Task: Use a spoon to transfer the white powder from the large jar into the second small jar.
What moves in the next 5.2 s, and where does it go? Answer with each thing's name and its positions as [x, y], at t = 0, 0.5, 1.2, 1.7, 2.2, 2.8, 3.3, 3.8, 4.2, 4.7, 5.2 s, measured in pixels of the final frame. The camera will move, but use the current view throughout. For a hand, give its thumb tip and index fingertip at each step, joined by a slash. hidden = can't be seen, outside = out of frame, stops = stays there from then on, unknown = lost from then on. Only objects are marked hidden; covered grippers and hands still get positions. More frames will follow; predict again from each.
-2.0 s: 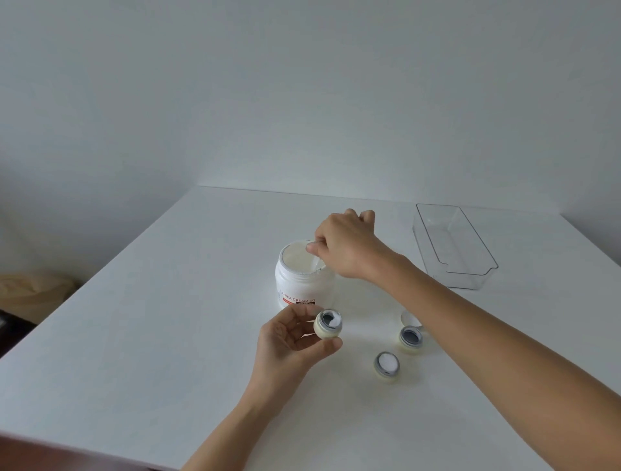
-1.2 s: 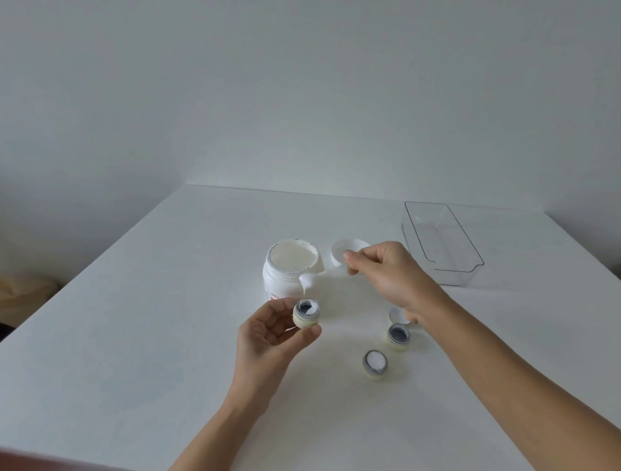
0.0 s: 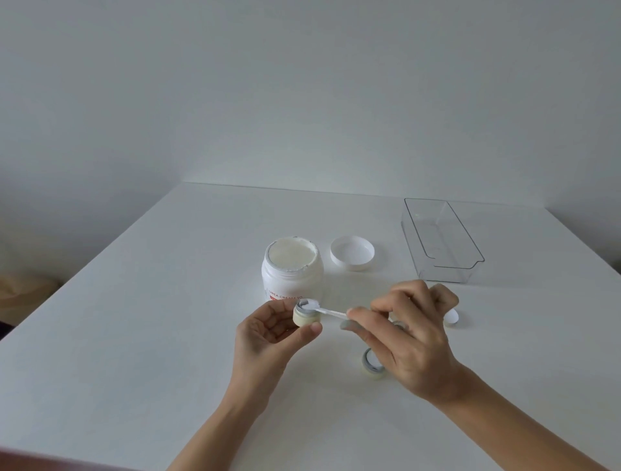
white plastic spoon: [334, 314] [320, 242] [308, 247] [329, 242] [338, 285] [334, 296] [347, 303] [313, 245] [307, 261] [314, 244] [329, 277]
small cream jar with silver rim: [307, 313] [307, 312] [317, 314] [309, 310] [308, 310] [309, 307] [308, 306] [315, 317] [318, 324] [312, 320] [305, 313]
left hand: [321, 328]/[308, 306] [318, 326]/[309, 304] [320, 324]/[320, 304] [319, 327]/[312, 302] [316, 326]/[313, 301] [312, 319]/[316, 302] [309, 318]/[309, 300] [314, 331]/[318, 307] [329, 345]/[325, 313] [323, 334]/[318, 312] [313, 328]/[310, 302]
right hand: [347, 308]/[356, 304] [326, 229]/[335, 235] [317, 218]/[332, 241] [339, 231]/[342, 249] [347, 262]/[355, 287] [351, 281]/[354, 284] [374, 290]/[374, 288] [315, 230]/[324, 236] [287, 236]/[307, 249] [331, 226]/[332, 248] [340, 256]/[346, 280]

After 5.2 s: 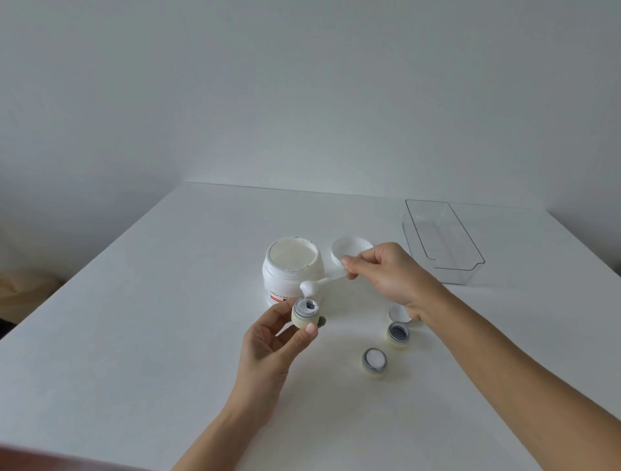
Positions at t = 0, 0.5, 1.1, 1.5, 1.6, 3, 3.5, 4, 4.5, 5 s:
white plastic spoon: [330, 278] [341, 283] [332, 306] [356, 296] [359, 279] [327, 290] [340, 296] [342, 285] [349, 282] [399, 280]
small cream jar with silver rim: [306, 313] [306, 313] [308, 313] [307, 313] [308, 312] [310, 319] [310, 316] [314, 319] [310, 317] [344, 348]
left hand: [314, 328]/[311, 302] [316, 328]/[313, 301] [310, 316]/[316, 303] [311, 322]/[315, 306] [315, 326]/[315, 304] [322, 335]/[315, 306] [319, 332]/[315, 302] [324, 336]/[320, 307] [323, 335]/[316, 311] [348, 365]/[344, 340]
right hand: [341, 256]/[347, 280] [356, 255]/[364, 282] [348, 297]/[354, 293] [382, 283]/[382, 286] [390, 264]/[389, 276] [338, 263]/[359, 285] [348, 271]/[366, 294] [351, 258]/[366, 275] [364, 257]/[377, 282] [421, 263]/[424, 293]

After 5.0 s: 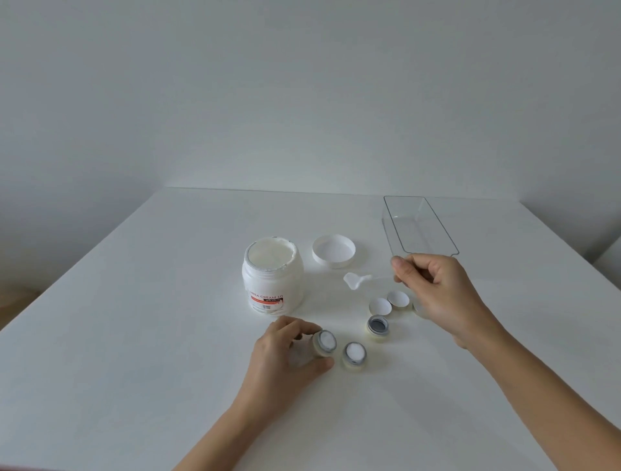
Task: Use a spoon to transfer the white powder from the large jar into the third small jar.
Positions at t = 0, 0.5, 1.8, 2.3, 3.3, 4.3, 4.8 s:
white plastic spoon: [375, 274] [421, 272] [283, 236] [288, 255] [312, 287] [309, 313] [332, 303]
small cream jar with silver rim: [377, 328] [377, 328] [281, 332] [284, 333] [286, 316] stops
left hand: [329, 360]/[325, 336] [359, 328]/[351, 298] [294, 348]/[284, 325] [297, 351]/[283, 327] [299, 330]/[287, 307] [298, 330]/[290, 308] [298, 332]/[289, 312]
right hand: [395, 257]/[399, 286] [440, 259]/[436, 286] [283, 218]/[297, 228] [279, 238]/[303, 242] [323, 264]/[331, 287] [327, 302]/[329, 302] [341, 294]/[351, 291]

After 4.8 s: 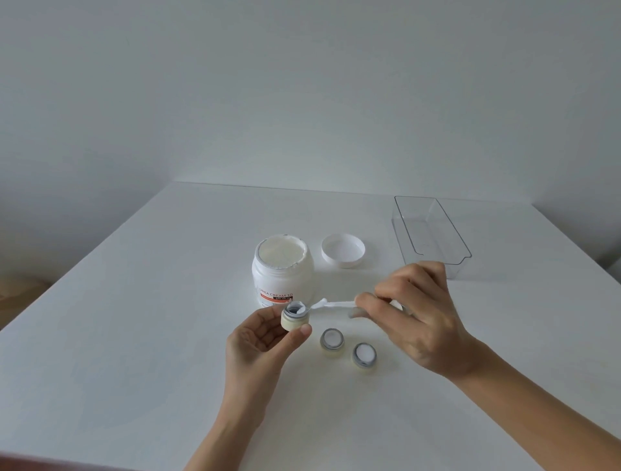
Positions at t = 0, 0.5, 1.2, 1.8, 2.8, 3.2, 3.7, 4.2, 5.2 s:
white plastic spoon: [343, 304] [287, 237] [297, 246] [313, 266] [313, 303] [325, 308] [298, 241] [300, 255] [318, 273]
left hand: [308, 332]/[299, 311] [307, 333]/[297, 309] [305, 328]/[298, 306] [297, 324]/[290, 300] [299, 327]/[293, 305] [301, 324]/[293, 305] [301, 325]/[295, 302] [302, 326]/[297, 301] [296, 321]/[289, 295]
right hand: [353, 295]/[364, 292] [286, 221]/[300, 224] [310, 219]/[322, 234] [324, 244]/[332, 265] [319, 282]/[338, 293] [341, 299]/[350, 299] [301, 225]/[320, 231] [286, 239]/[311, 238] [332, 253]/[341, 273]

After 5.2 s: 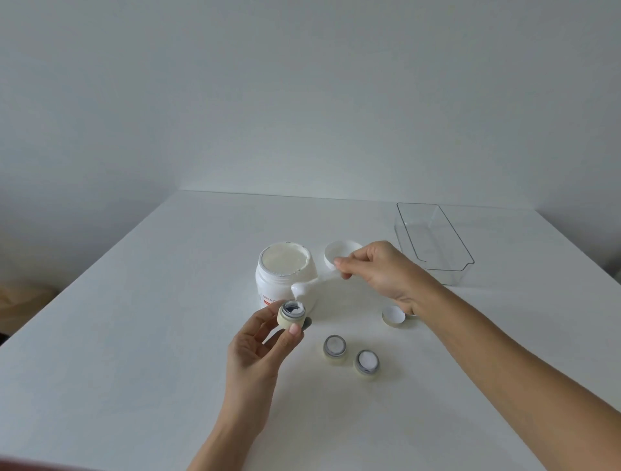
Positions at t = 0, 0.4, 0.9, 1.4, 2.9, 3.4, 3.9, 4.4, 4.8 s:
white plastic spoon: [320, 280] [328, 291] [318, 303] [330, 298] [302, 246] [315, 284] [319, 278] [317, 307] [341, 285]
left hand: [298, 327]/[291, 301] [300, 329]/[295, 303] [294, 324]/[297, 306] [289, 325]/[295, 306] [296, 329]/[302, 304] [296, 326]/[300, 306] [290, 330]/[300, 312] [291, 322]/[302, 314] [289, 327]/[297, 310]
right hand: [334, 260]/[343, 280] [340, 262]/[356, 286] [328, 285]/[347, 299] [355, 279]/[365, 288] [315, 221]/[324, 243] [324, 260]/[338, 282] [336, 251]/[343, 270] [331, 299]/[343, 298] [368, 267]/[372, 283]

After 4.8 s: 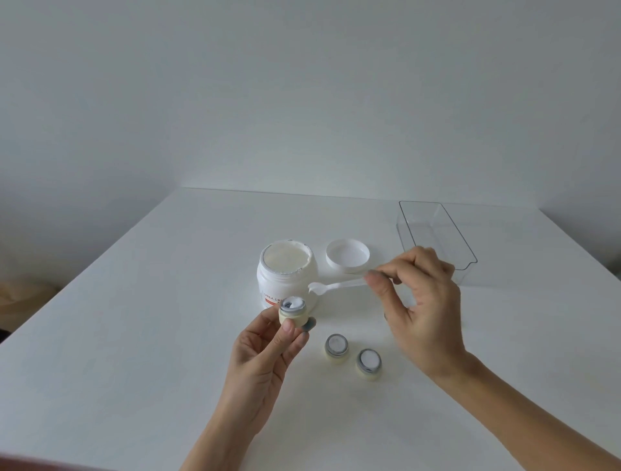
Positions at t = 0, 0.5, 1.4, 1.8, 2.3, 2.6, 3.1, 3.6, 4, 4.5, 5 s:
white plastic spoon: [343, 284] [342, 281] [296, 250] [311, 246] [318, 290] [323, 278] [309, 313] [327, 301] [324, 298] [345, 286] [335, 298]
left hand: [291, 326]/[299, 308] [303, 334]/[300, 308] [300, 329]/[297, 304] [296, 328]/[294, 303] [299, 329]/[290, 302] [301, 330]/[291, 307] [301, 331]/[288, 318] [301, 332]/[289, 316] [307, 339]/[291, 314] [307, 337]/[292, 311] [306, 335]/[298, 305]
right hand: [372, 266]/[375, 282] [363, 264]/[367, 293] [304, 223]/[323, 244] [325, 231]/[329, 250] [330, 265]/[342, 288] [339, 252]/[348, 274] [331, 297]/[345, 317] [349, 283]/[365, 298] [342, 272]/[352, 293] [363, 265]/[375, 289] [354, 270]/[360, 289]

